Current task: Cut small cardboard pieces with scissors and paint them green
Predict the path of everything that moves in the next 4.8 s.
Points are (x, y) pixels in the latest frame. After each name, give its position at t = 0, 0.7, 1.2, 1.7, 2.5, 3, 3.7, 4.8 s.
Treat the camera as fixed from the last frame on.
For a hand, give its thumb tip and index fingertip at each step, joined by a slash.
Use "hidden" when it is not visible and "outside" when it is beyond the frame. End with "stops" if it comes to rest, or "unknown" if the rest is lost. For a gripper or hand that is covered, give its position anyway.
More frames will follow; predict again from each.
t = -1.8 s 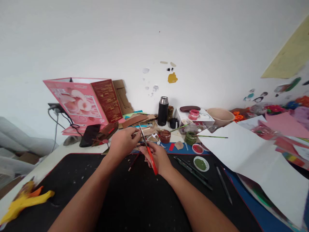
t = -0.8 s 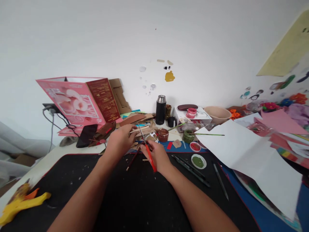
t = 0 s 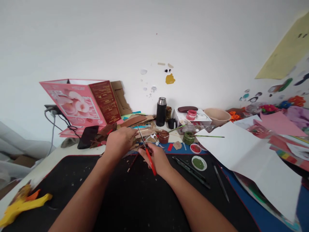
thin wooden stick: (138, 131) (138, 133) (141, 132) (143, 132) (144, 131) (145, 131) (143, 134) (139, 133)
left hand: (135, 134)/(135, 134) (136, 134)/(136, 140) (136, 134)/(136, 136) (135, 139)/(137, 137) (146, 135)/(138, 140) (146, 135)/(139, 140) (141, 135)/(137, 140) (136, 136)/(130, 139)

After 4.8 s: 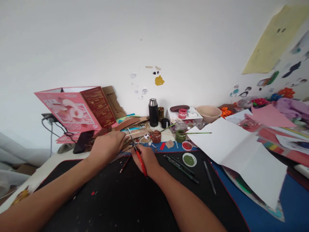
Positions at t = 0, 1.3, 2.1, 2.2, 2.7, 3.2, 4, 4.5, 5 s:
left hand: (126, 137)/(122, 141) (131, 137)/(125, 143) (131, 140)/(124, 148) (132, 139)/(125, 147) (132, 138)/(128, 143) (127, 137)/(123, 144) (123, 142)/(124, 142) (130, 140)/(122, 146) (129, 138)/(122, 145)

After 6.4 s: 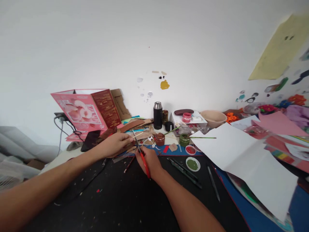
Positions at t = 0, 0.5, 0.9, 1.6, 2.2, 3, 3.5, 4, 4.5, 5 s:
left hand: (135, 140)/(131, 145) (130, 139)/(128, 144) (134, 140)/(127, 146) (128, 143)/(126, 146) (133, 141)/(128, 146) (126, 141)/(124, 144) (126, 142)/(124, 146) (128, 142)/(130, 141) (131, 138)/(129, 143) (130, 140)/(127, 147)

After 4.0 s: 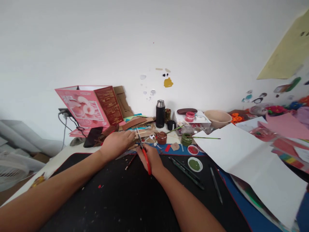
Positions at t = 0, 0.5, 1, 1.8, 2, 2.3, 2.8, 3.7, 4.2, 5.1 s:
thin wooden stick: (138, 133) (136, 134) (132, 135) (136, 136) (133, 135) (133, 135) (137, 134) (134, 134) stops
left hand: (129, 140)/(131, 139) (133, 136)/(130, 140) (132, 137)/(128, 145) (132, 137)/(129, 143) (134, 138)/(128, 145) (132, 137)/(128, 146) (128, 140)/(130, 139) (133, 137)/(129, 144) (127, 139)/(127, 140) (131, 137)/(128, 143)

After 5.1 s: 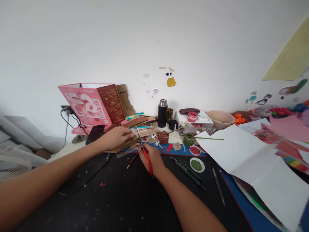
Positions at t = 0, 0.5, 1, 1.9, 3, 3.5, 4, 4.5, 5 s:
thin wooden stick: (138, 132) (137, 134) (134, 134) (136, 135) (138, 133) (133, 136) (130, 127) (131, 129) (135, 133)
left hand: (134, 135)/(130, 142) (134, 135)/(131, 142) (133, 136)/(130, 143) (133, 137)/(131, 143) (133, 136)/(133, 139) (134, 139)/(129, 145) (128, 131)/(129, 136) (130, 134)/(130, 138) (130, 135)/(131, 138)
right hand: (139, 149)/(139, 153) (139, 148)/(139, 153) (137, 150)/(137, 153) (137, 151)/(136, 153) (139, 149)/(139, 153) (137, 152)/(135, 152) (132, 154)/(134, 155) stops

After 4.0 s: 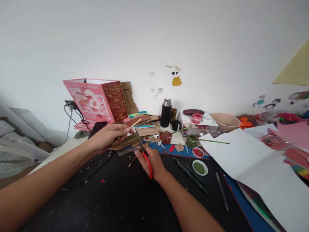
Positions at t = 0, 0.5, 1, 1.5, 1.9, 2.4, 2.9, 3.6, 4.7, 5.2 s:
thin wooden stick: (134, 125) (135, 127) (138, 131) (138, 131) (138, 132) (138, 132) (138, 132) (138, 133) (139, 132) (140, 131)
left hand: (132, 129)/(132, 134) (133, 132)/(132, 136) (134, 134)/(133, 136) (133, 134)/(132, 136) (133, 134)/(132, 137) (132, 135)/(131, 137) (132, 135)/(130, 137) (132, 137)/(130, 141) (137, 135)/(132, 142) (135, 135)/(133, 139)
right hand: (135, 152)/(136, 154) (135, 151)/(136, 153) (136, 151)/(136, 153) (137, 150)/(137, 154) (136, 150)/(137, 153) (136, 150)/(137, 153) (136, 150)/(136, 152) (137, 150)/(137, 154) (138, 150)/(138, 154) (140, 148)/(139, 153)

